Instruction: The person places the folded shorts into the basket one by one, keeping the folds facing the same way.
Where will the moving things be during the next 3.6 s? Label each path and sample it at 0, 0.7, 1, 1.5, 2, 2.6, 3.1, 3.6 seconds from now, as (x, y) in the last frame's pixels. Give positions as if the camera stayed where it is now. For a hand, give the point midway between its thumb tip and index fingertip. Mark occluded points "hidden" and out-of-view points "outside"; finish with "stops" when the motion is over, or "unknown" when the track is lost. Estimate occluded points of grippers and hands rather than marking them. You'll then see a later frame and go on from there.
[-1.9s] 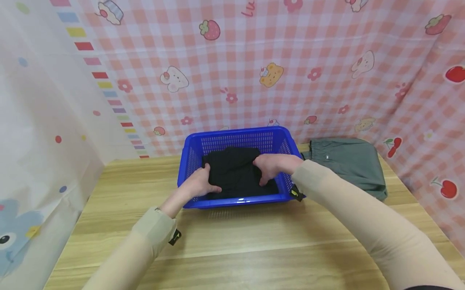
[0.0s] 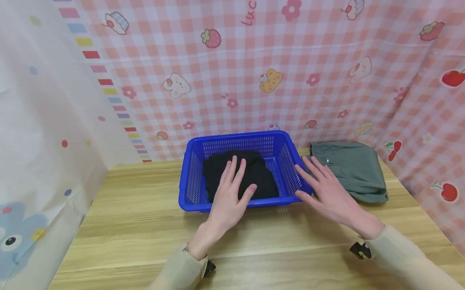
folded green shorts: (348, 170) (348, 170) (348, 170) (348, 170) (341, 169) (344, 174) (345, 184) (344, 186)
left hand: (248, 171) (277, 179) (290, 182) (313, 194) (337, 215) (324, 202) (317, 195) (321, 197)
right hand: (291, 177) (323, 177) (332, 176) (352, 172) (355, 177) (356, 187) (359, 199) (361, 188)

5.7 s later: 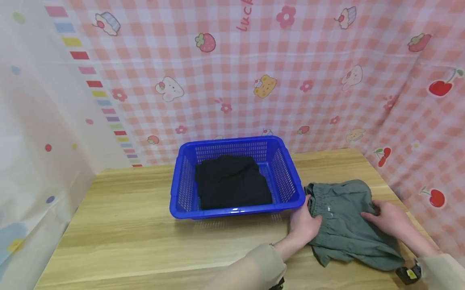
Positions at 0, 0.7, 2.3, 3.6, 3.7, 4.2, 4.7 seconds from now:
folded green shorts: (349, 223) (348, 232) (348, 236) (363, 221) (362, 219) (343, 212) (313, 210)
left hand: (312, 202) (311, 211) (309, 218) (320, 202) (319, 201) (300, 195) (271, 195)
right hand: (361, 206) (358, 213) (357, 208) (376, 192) (375, 191) (356, 184) (326, 182)

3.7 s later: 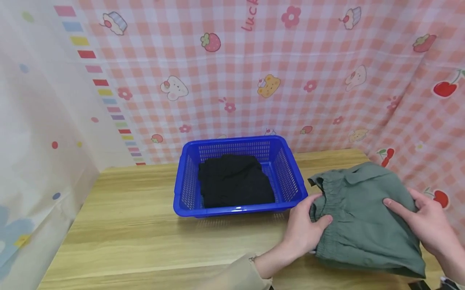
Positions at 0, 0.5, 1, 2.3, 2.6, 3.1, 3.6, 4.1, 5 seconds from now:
folded green shorts: (365, 219) (346, 212) (316, 209) (245, 190) (239, 190) (235, 178) (218, 155) (203, 152) (225, 164)
left hand: (322, 201) (303, 194) (275, 194) (209, 179) (203, 178) (195, 170) (179, 148) (168, 143) (195, 152)
right hand: (378, 191) (359, 185) (329, 182) (266, 168) (262, 169) (256, 155) (240, 127) (224, 124) (240, 143)

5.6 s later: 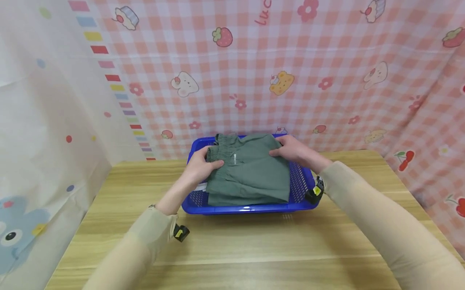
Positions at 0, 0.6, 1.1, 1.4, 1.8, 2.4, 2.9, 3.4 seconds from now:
left hand: (221, 153) (219, 159) (217, 161) (221, 167) (221, 170) stops
right hand: (265, 150) (265, 150) (269, 152) (266, 165) (265, 169) (264, 172) (266, 173) unknown

